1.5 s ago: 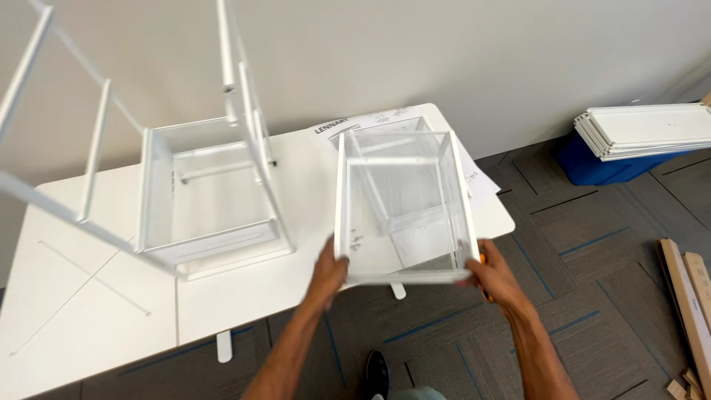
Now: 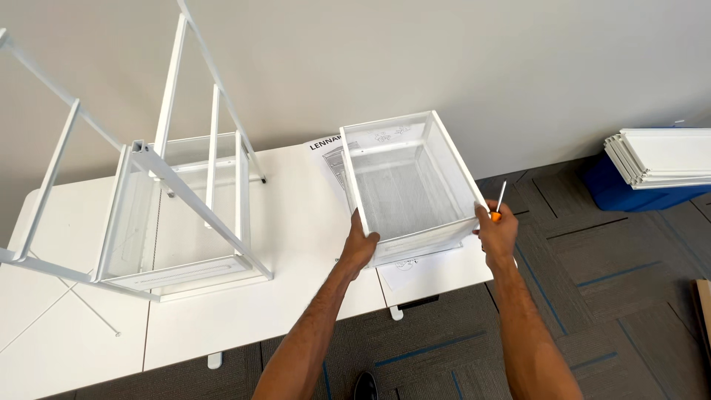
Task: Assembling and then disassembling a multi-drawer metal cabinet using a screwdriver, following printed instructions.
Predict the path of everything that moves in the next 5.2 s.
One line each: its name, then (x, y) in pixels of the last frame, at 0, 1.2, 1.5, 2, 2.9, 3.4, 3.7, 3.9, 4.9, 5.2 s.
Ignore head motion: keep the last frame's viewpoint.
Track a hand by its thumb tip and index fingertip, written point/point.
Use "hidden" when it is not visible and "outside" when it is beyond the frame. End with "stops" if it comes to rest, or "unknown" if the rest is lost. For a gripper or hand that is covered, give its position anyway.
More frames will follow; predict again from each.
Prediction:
shallow white mesh drawer: (176, 217) (176, 217) (176, 217) (176, 217) (177, 216) (172, 228) (189, 245) (190, 254) outside outside
orange-handled screwdriver: (498, 209) (495, 209) (494, 215) (506, 217) (230, 285) (236, 277) (273, 282) (277, 288) outside outside
left hand: (378, 233)/(360, 206) (374, 229)/(357, 200) (380, 231)/(364, 206) (373, 229)/(352, 213) (139, 299)/(131, 277) (124, 302)/(122, 285) (109, 303)/(124, 295) (117, 329)/(120, 307) outside outside
right hand: (476, 207)/(481, 205) (480, 202)/(480, 201) (479, 208)/(480, 208) (493, 208)/(493, 208) (224, 284)/(224, 261) (223, 274)/(238, 270) (247, 285)/(267, 277) (258, 298)/(271, 289) outside outside

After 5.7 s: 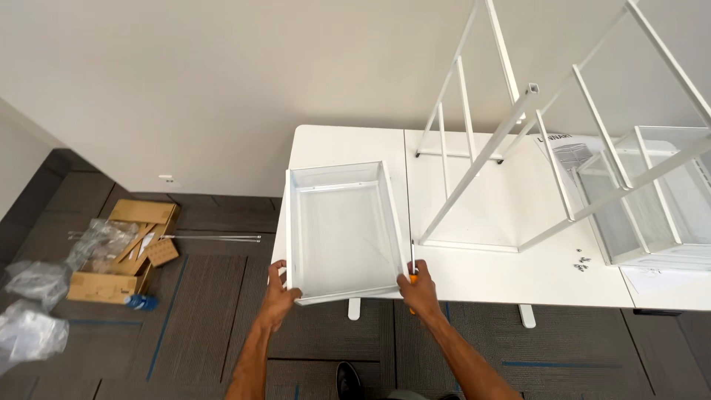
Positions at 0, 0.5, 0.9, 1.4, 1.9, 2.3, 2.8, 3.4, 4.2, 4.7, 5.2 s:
shallow white mesh drawer: (342, 233) (339, 210) stops
white metal cabinet frame: (522, 156) (522, 156) (522, 156) (522, 156) (516, 145) (516, 150) (543, 152) (585, 168) (575, 187) (587, 186) (595, 181)
orange-handled screwdriver: (413, 272) (401, 247) (412, 253) (574, 279) (570, 237) (564, 247) (604, 251) (652, 252) (645, 205) (640, 209) (620, 326)
left hand: (298, 294)/(287, 263) (295, 259)/(287, 235) (297, 243)/(275, 227) (405, 222)/(395, 201) (436, 225)/(437, 218) (436, 233)/(435, 231) (448, 238)/(449, 232) (475, 224)/(477, 214) (476, 189)/(474, 188) (478, 188)/(471, 191) (588, 268)/(586, 257)
right hand: (401, 275)/(408, 274) (385, 244)/(394, 245) (400, 252)/(399, 251) (564, 265)/(563, 257) (549, 235)/(550, 226) (548, 242)/(544, 237) (589, 244)/(576, 236) (634, 237)/(618, 223) (628, 200)/(611, 196) (650, 196)/(616, 202) (631, 320)/(607, 315)

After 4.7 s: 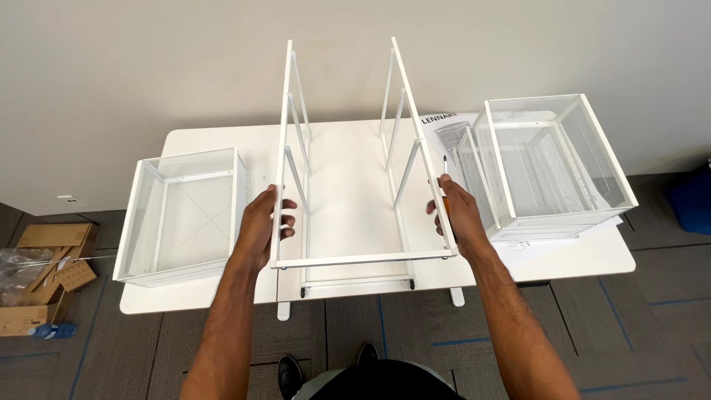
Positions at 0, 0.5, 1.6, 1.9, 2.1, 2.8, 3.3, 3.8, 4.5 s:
white metal cabinet frame: (353, 178) (358, 172) (351, 185) (355, 193) (356, 193) (355, 192) (359, 197) stops
orange-handled screwdriver: (447, 191) (444, 310) (452, 300) (458, 301) (458, 298) (450, 301) stops
left hand: (272, 188)/(284, 190) (352, 264)/(352, 253) (406, 243)/(408, 236) (403, 245)/(405, 240) (408, 247)/(407, 240) (415, 249)/(403, 245) stops
right hand: (446, 178)/(432, 186) (450, 305)/(437, 300) (454, 313)/(453, 300) (462, 316)/(457, 303) (461, 313)/(453, 299) (446, 315)/(454, 307) (459, 310)/(432, 305) (460, 311)/(450, 301) (458, 307)/(432, 303)

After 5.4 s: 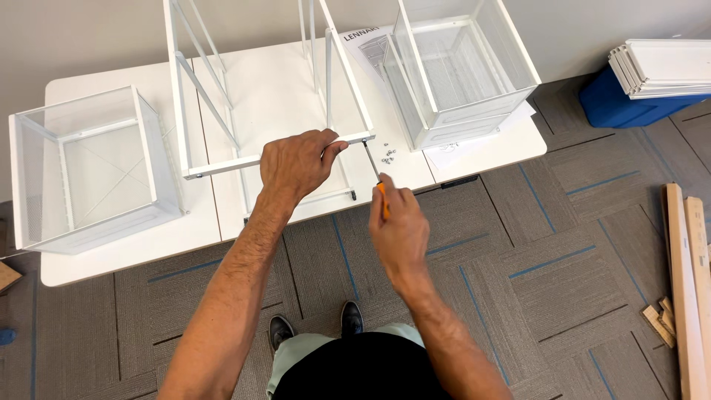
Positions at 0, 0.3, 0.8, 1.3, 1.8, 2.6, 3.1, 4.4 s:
right hand: (379, 192)/(380, 180) (385, 189)/(365, 191) (382, 185)/(379, 186) (377, 186)/(384, 183) (366, 193)/(370, 193) (372, 187)/(373, 188) (382, 189)/(373, 189) (380, 184)/(377, 184)

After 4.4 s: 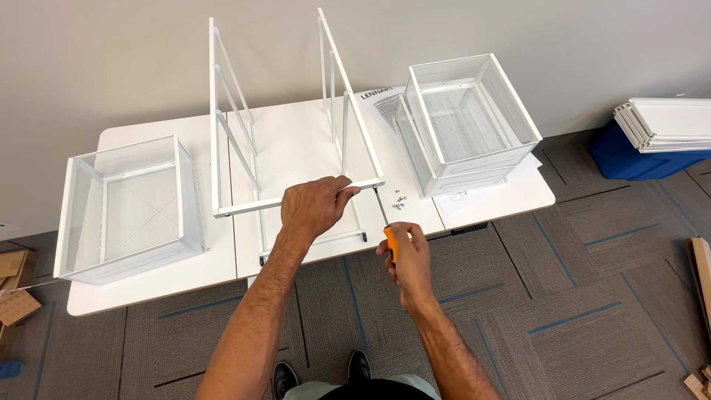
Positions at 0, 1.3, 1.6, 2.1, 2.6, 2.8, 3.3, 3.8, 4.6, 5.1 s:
orange-handled screwdriver: (388, 228) (387, 228) (381, 231) (384, 230) (389, 228) (389, 230) (390, 233) (407, 248) (411, 239) (414, 244)
small dark screw: (375, 190) (376, 189) (375, 189) (375, 190) (375, 190) (374, 191) (375, 192) (393, 215) (394, 222) (396, 223)
left hand: (354, 189)/(348, 187) (354, 188)/(347, 189) (355, 187)/(347, 188) (354, 189)/(348, 189) (355, 189)/(348, 189) (355, 188)/(348, 188) (354, 189)/(348, 189) (352, 191)/(346, 187) (384, 250)/(388, 233) (390, 241)/(398, 224)
right hand: (392, 228)/(389, 228) (380, 234)/(393, 227) (380, 229)/(372, 232) (377, 232)/(377, 231) (384, 230)/(385, 227) (385, 232)/(384, 228) (387, 236)/(386, 234) (405, 253)/(403, 253) (405, 239)/(408, 240) (411, 241)/(413, 244)

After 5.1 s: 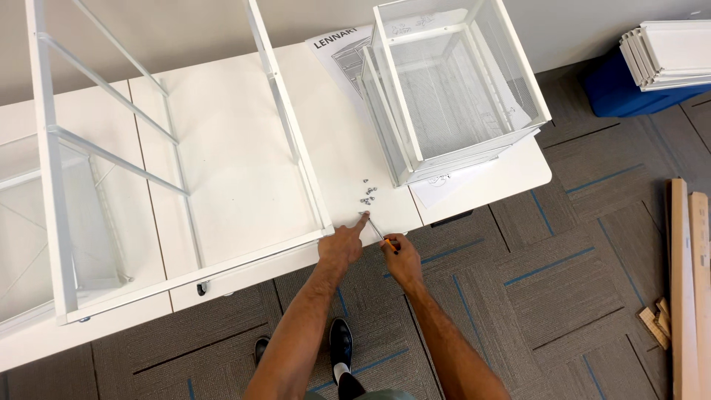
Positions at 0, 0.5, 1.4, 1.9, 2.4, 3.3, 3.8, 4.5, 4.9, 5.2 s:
white metal cabinet frame: (189, 161) (189, 161) (198, 151) (206, 139) (198, 140) (201, 137) (204, 138) (212, 132) stops
orange-handled screwdriver: (386, 241) (388, 265) (146, 381) (126, 366) (122, 361) (130, 350) (125, 358) (120, 354) (113, 357) (124, 352)
small dark screw: (364, 212) (342, 222) (260, 260) stops
small dark screw: (84, 320) (84, 320) (84, 320) (84, 314) (86, 306) (90, 295) (83, 303) (87, 297) stops
left hand: (356, 240)/(366, 217) (339, 277)/(340, 268) (59, 255)/(108, 238) (92, 243)/(122, 221) (76, 245)/(114, 218) (78, 240)/(115, 213) (83, 238)/(118, 210) (105, 227)/(124, 204) (107, 225)/(126, 203) (112, 225)/(130, 202)
right hand: (381, 240)/(384, 239) (394, 261)/(383, 276) (136, 399)/(142, 377) (115, 385)/(127, 364) (132, 357)/(110, 384) (126, 361)/(112, 364) (128, 365)/(126, 362) (135, 351)/(104, 372) (111, 357)/(99, 360) (104, 364)/(121, 359)

